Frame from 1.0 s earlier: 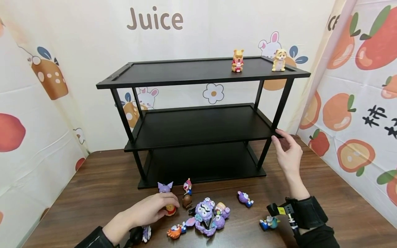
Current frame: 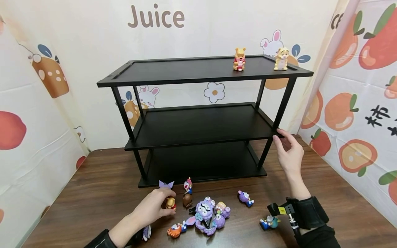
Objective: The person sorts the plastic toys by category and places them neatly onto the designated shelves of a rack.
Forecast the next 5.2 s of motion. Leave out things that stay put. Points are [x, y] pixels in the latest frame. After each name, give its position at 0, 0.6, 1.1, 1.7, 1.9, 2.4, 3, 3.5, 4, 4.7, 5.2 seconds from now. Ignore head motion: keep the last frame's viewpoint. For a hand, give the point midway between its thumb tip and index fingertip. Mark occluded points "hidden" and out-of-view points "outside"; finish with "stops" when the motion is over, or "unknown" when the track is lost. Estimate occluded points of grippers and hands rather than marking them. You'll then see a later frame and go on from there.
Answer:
Winnie the Pooh figure in red shirt: [171, 203] [172, 204] [176, 189] [179, 136] [178, 110] [178, 55] [188, 55] [189, 62] stops
left hand: [175, 206] [173, 205] [179, 189] [182, 134] [183, 106] [182, 46] [191, 45] [192, 52] [187, 48] [185, 104] [198, 177]

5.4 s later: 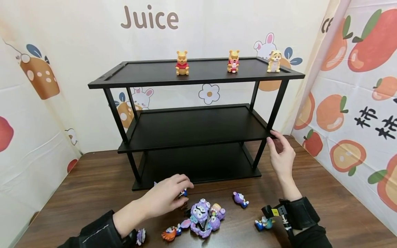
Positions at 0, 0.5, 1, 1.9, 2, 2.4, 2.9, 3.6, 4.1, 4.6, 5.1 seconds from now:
brown owl figure: [183, 205] [182, 205] [182, 203] [175, 202] [175, 202] [175, 203] [171, 197] [155, 163] [135, 118] [117, 65] [121, 64]
left hand: [191, 196] [184, 210] [183, 205] [178, 203] [178, 204] [177, 204] [174, 198] [158, 163] [137, 117] [118, 59] [122, 56]

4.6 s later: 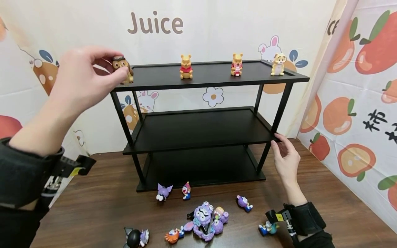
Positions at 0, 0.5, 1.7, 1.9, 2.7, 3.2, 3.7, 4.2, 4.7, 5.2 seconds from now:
brown owl figure: [123, 70] [127, 68] [131, 72] stops
left hand: [124, 63] [128, 61] [132, 64] [132, 63] [124, 60] [105, 72] [149, 150] [186, 206] [192, 229] [190, 231]

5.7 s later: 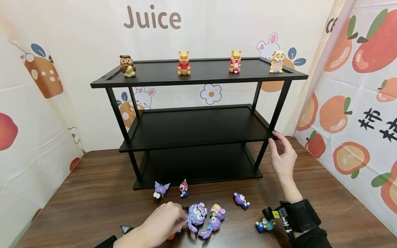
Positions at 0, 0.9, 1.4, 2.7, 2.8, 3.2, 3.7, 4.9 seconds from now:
large purple bunny-eared Kuromi figure: [197, 214] [194, 200] [199, 202] [181, 203] [182, 203] [182, 206] [182, 207] [177, 207]
left hand: [185, 227] [190, 197] [196, 200] [175, 200] [176, 201] [179, 204] [180, 204] [175, 205]

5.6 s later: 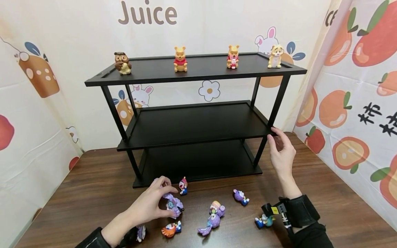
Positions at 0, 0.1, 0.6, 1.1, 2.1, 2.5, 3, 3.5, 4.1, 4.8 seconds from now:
large purple bunny-eared Kuromi figure: [174, 206] [174, 206] [174, 205] [174, 206] [157, 169] [148, 143] [143, 125] stops
left hand: [177, 205] [175, 200] [176, 208] [176, 210] [157, 170] [147, 144] [142, 125] [141, 122] [140, 118] [140, 128]

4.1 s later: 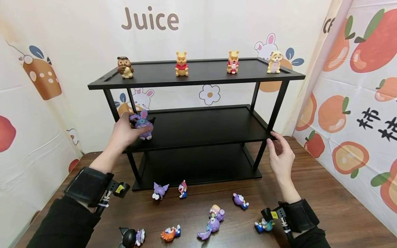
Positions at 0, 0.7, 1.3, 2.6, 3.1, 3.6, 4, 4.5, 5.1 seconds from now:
black Kuromi figure in purple dress: [131, 238] [131, 238] [131, 238] [139, 228] [149, 219] [146, 221] [145, 221] [146, 218] [162, 198]
left hand: [141, 120] [141, 130] [153, 184] [136, 235] [150, 224] [149, 223] [146, 219] [148, 220] [165, 201]

